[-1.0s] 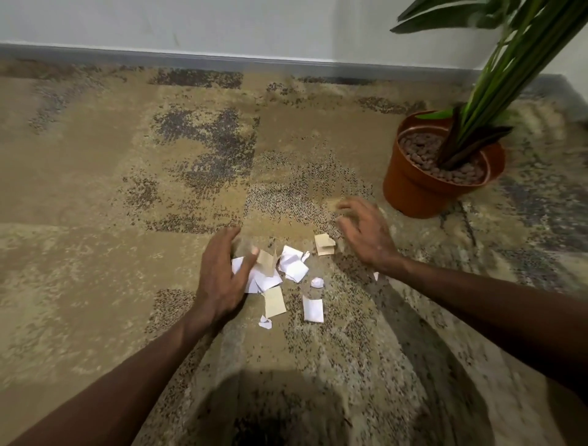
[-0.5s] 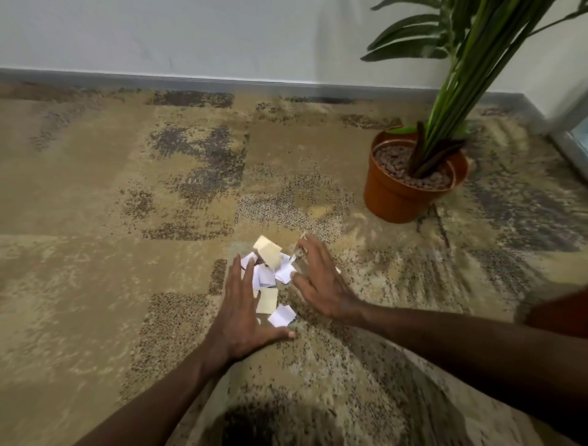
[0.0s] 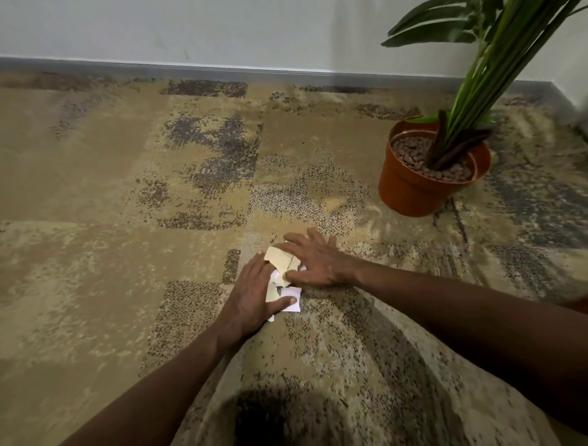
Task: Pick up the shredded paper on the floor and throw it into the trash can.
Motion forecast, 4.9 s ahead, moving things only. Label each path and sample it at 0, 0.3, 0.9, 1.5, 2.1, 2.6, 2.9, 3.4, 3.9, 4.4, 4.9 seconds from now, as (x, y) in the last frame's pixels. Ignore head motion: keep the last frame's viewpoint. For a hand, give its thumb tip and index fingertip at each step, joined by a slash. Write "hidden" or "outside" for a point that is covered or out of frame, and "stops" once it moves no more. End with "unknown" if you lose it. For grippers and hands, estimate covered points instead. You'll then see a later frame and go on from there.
bunch of white paper pieces: (278, 292) (279, 302) (276, 292) (335, 210) outside outside hidden hidden hidden hidden hidden
bunch of cream and white paper pieces: (286, 268) (290, 283) (312, 292) (383, 207) outside outside outside hidden hidden hidden hidden
small crumpled white paper scrap: (328, 283) (328, 283) (328, 283) (328, 283) (328, 283) (328, 283) (328, 283) (328, 283) (328, 283) (328, 283) (371, 284)
left hand: (295, 296)/(281, 267) (275, 294)/(274, 279) (268, 281)/(268, 279) (321, 200)/(320, 217) outside outside outside (481, 184)/(490, 198) (278, 312)/(273, 296) (277, 314)/(276, 311) (328, 294)/(328, 293)
right hand: (283, 275)/(275, 242) (287, 307)/(286, 266) (289, 269)/(293, 265) (372, 210)/(375, 222) outside outside outside outside (366, 266)/(358, 264) (351, 265)/(353, 273) (367, 287)/(368, 292)

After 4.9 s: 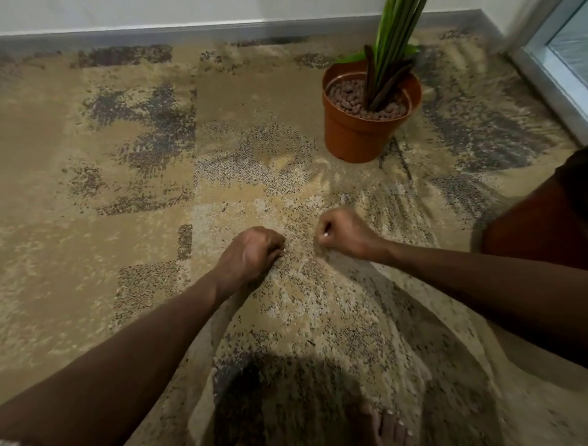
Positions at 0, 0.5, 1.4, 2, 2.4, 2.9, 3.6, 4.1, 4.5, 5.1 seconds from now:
small crumpled white paper scrap: (325, 234) (413, 251) hidden hidden (422, 344) (430, 329) (440, 309) (491, 204) outside hidden
left hand: (283, 249)/(283, 249) (288, 232)/(293, 232) (335, 291)/(338, 312) (353, 377)/(353, 370) (352, 371)/(348, 368) (348, 370)/(340, 364) (348, 273)/(351, 288) (461, 141)/(461, 151) outside outside
right hand: (319, 236)/(319, 240) (406, 249)/(401, 242) (376, 235)/(380, 245) (417, 313)/(414, 320) (404, 357)/(402, 350) (411, 352)/(424, 362) (425, 302)/(419, 303) (479, 182)/(484, 186) outside outside

